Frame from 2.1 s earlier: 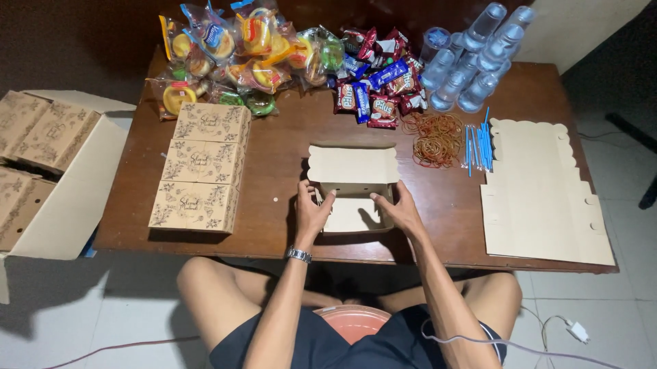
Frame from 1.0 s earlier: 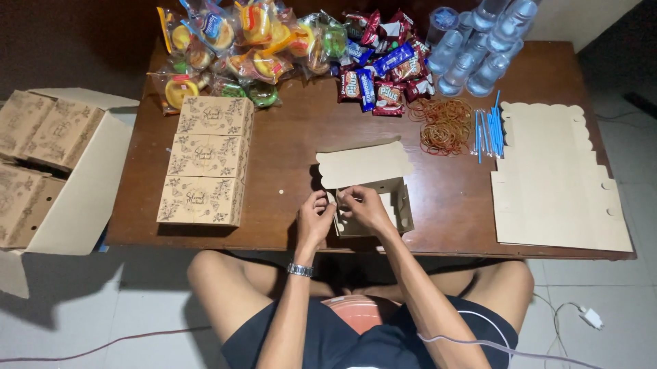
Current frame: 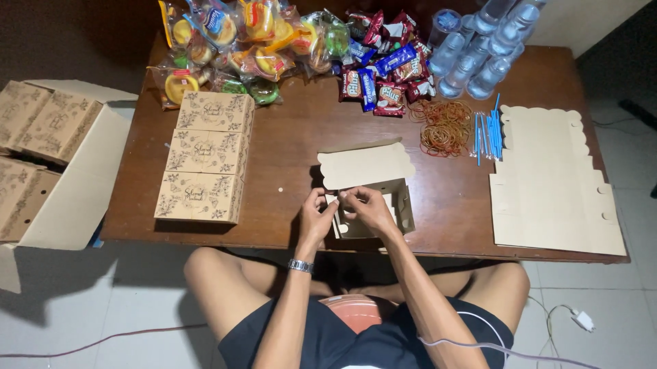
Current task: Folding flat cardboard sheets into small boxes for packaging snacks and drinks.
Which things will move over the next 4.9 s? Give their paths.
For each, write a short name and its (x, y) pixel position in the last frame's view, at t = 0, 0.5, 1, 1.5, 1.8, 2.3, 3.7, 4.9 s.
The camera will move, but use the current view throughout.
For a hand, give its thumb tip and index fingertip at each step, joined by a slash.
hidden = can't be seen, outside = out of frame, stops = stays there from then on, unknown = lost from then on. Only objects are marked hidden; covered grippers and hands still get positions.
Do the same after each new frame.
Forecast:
left hand: (337, 204)/(334, 193) (339, 203)/(333, 191) (340, 201)/(332, 192) (339, 206)/(335, 197) (345, 211)/(333, 196) (348, 221)/(334, 190) (400, 191)/(400, 190) (397, 194)/(398, 189)
right hand: (342, 196)/(340, 196) (339, 199)/(340, 199) (337, 202)/(337, 200) (342, 200)/(340, 198) (347, 196)/(343, 199) (347, 198)/(344, 199) (415, 194)/(408, 197) (400, 192)/(402, 193)

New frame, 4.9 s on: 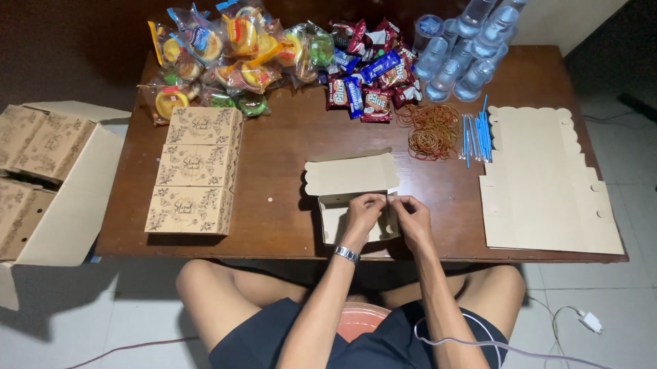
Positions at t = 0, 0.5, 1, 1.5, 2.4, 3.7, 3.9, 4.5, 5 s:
brown cardboard snack box with scalloped lid: (354, 200) (354, 199) (351, 199) (359, 203) (362, 212) stops
left hand: (384, 201)/(385, 196) (388, 200)/(385, 195) (321, 172)/(313, 162) (316, 181)/(303, 153) (319, 181)/(315, 167) (320, 179)/(319, 169) (322, 179)/(322, 168) stops
right hand: (387, 199)/(389, 199) (384, 201)/(390, 194) (388, 203)/(391, 195) (394, 184)/(416, 175) (401, 181)/(411, 154) (406, 179)/(420, 159) (403, 179)/(411, 156) (409, 170)/(418, 153) (403, 173)/(411, 162)

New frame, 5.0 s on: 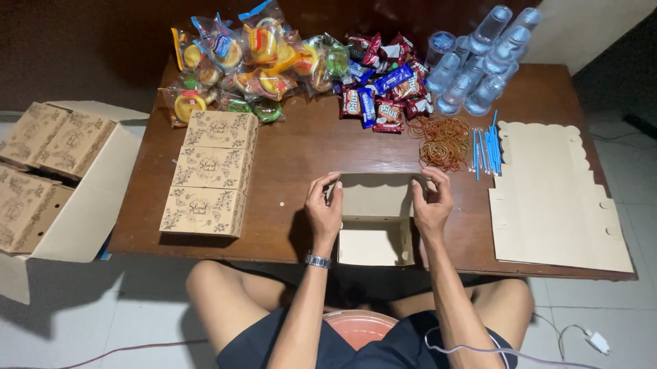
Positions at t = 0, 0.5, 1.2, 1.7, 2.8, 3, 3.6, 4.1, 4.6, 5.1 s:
brown cardboard snack box with scalloped lid: (376, 218) (377, 219) (379, 221) (377, 221) (380, 222) (380, 221) (381, 220) (383, 210) stops
left hand: (339, 184)/(339, 175) (341, 185)/(337, 179) (344, 199)/(338, 189) (334, 196)/(325, 189) (342, 200)/(338, 189) (343, 201)/(339, 190) (343, 200)/(336, 189) (345, 203)/(339, 190) (347, 206)/(345, 197) (343, 205)/(347, 196)
right hand: (415, 181)/(423, 170) (423, 181)/(420, 187) (343, 193)/(349, 191) (346, 195)/(346, 195) (346, 198)/(347, 198) (346, 197)/(347, 198) (350, 200)/(348, 199) stops

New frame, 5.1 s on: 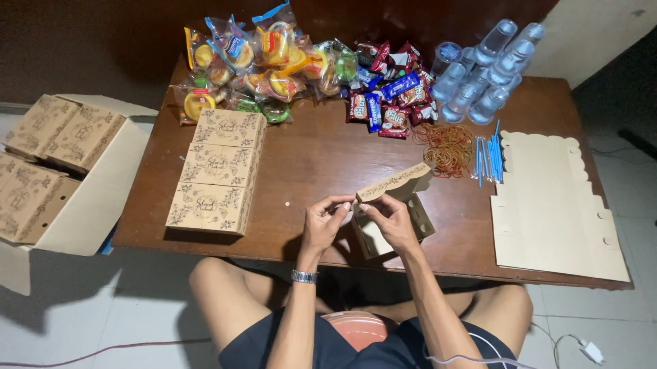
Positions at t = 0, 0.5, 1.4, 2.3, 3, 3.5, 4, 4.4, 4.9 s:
brown cardboard snack box with scalloped lid: (394, 210) (395, 211) (394, 210) (392, 211) (397, 216) (379, 213) (370, 215) (360, 219) (356, 219)
left hand: (352, 205)/(355, 197) (354, 204)/(355, 196) (347, 196)/(341, 182) (354, 207)/(354, 204) (360, 206)/(357, 186) (339, 189)/(340, 177) (330, 190)/(328, 179) (404, 212)/(394, 207) (396, 210)/(397, 207)
right hand: (360, 205)/(359, 199) (358, 208)/(362, 202) (361, 206)/(364, 205) (362, 207)/(361, 201) (368, 206)/(366, 203) (374, 216)/(368, 209) (417, 200)/(418, 192) (409, 205)/(410, 202) (400, 208)/(402, 206)

